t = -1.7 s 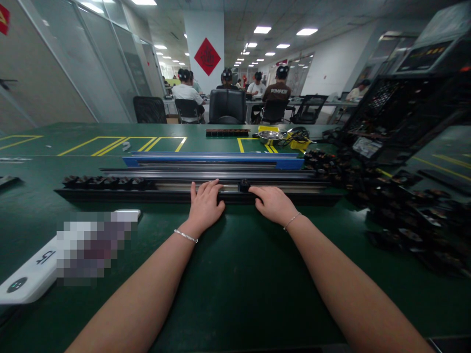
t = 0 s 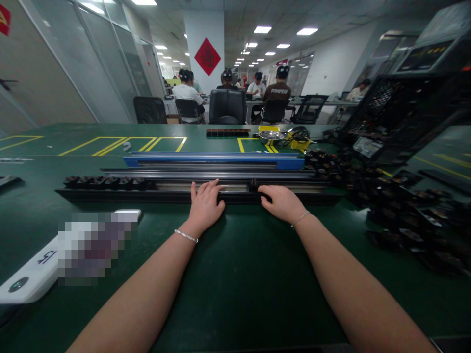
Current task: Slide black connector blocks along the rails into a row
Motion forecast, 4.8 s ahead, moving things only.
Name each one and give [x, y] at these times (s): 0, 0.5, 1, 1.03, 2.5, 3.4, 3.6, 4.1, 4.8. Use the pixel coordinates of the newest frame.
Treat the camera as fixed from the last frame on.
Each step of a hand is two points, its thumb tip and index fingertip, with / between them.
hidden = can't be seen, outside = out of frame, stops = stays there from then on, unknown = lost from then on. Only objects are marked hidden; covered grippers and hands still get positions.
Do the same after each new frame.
black connector block: [253, 185] [256, 185] [258, 185] [258, 185] [268, 185] [274, 186] [275, 186] [278, 186] [280, 184]
right hand: [262, 197]/[256, 193] [265, 196]/[260, 194] [266, 195]/[262, 194] [266, 196]/[262, 194] [262, 186]/[264, 184] [269, 186]/[271, 183] [270, 186]/[271, 182] [273, 186]/[274, 183] [275, 186]/[277, 182]

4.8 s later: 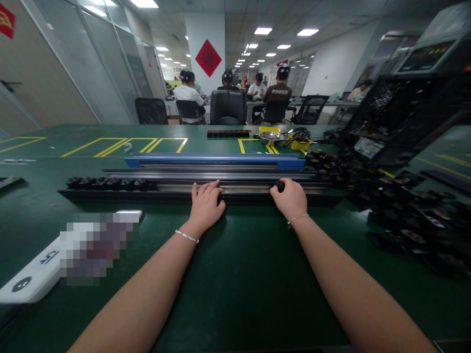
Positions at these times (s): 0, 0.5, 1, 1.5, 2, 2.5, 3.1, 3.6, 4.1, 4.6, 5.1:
black connector block: [280, 185] [283, 186] [284, 186] [287, 186] [289, 186] [291, 184] [295, 183] [296, 183] [299, 185] [302, 184] [305, 183]
right hand: [276, 187]/[278, 183] [278, 187]/[281, 183] [279, 187]/[282, 183] [282, 187]/[285, 183] [283, 187]/[287, 182] [286, 187]/[289, 180] [289, 187]/[292, 180] [291, 187]/[294, 180] [293, 187]/[296, 180] [297, 187]/[301, 180] [299, 187]/[303, 180]

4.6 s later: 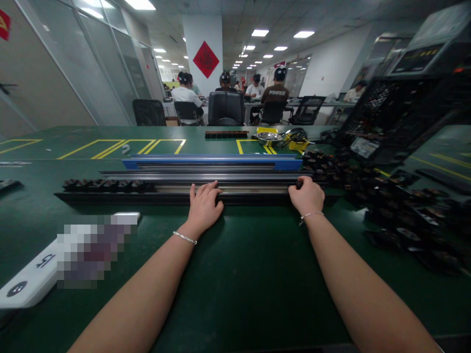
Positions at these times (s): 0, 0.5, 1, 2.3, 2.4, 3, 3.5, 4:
black connector block: [300, 183] [302, 183] [305, 183] [314, 184] [314, 184] [317, 184] [320, 184] [323, 184]
right hand: [294, 187]/[298, 180] [296, 187]/[300, 180] [298, 186]/[303, 180] [307, 187]/[311, 183] [307, 187]/[311, 183] [309, 186]/[314, 183] [313, 187]/[317, 182] [315, 187]/[318, 183]

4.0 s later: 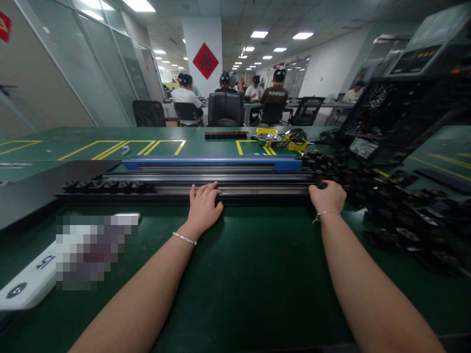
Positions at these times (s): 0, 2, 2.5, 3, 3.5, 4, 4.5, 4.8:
left hand: [219, 201]/[222, 195] [219, 202]/[222, 195] [197, 188]/[193, 179] [161, 187]/[151, 183] [162, 187]/[155, 184] stops

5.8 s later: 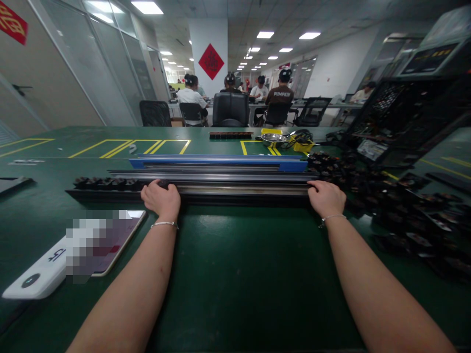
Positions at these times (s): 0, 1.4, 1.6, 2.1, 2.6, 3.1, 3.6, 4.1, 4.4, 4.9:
black connector block: [163, 183] [171, 184] [172, 183] [175, 184] [178, 184] [180, 184] [182, 184] [184, 184] stops
left hand: [169, 187]/[160, 181] [177, 186]/[168, 182] [178, 186]/[170, 183] [181, 186]/[173, 182] [184, 186]/[175, 183] [186, 186]/[177, 183] [187, 186]/[180, 183] [189, 186]/[182, 183] stops

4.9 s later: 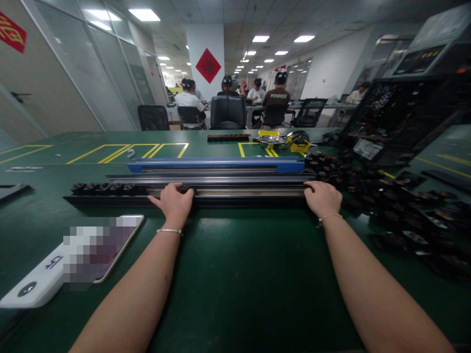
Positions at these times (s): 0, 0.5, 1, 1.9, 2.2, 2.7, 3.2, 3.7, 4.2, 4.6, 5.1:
black connector block: [184, 188] [186, 188] [188, 188] [191, 189] [191, 189] [192, 188] [193, 189] [195, 189] [197, 189] [198, 189] [201, 189]
left hand: [189, 189]/[183, 187] [192, 189]/[185, 188] [194, 189]/[187, 187] [198, 188]/[190, 187] [198, 188]/[190, 187] [198, 189]/[190, 187] [199, 188]/[192, 187] [202, 189]/[195, 188] [203, 188]/[197, 188] [205, 188]/[199, 187] [206, 189]/[201, 186]
right hand: [309, 189]/[303, 185] [309, 189]/[303, 185] [309, 189]/[303, 185] [309, 188]/[303, 185] [305, 188]/[298, 185] [274, 193]/[270, 185] [266, 199]/[262, 190] unknown

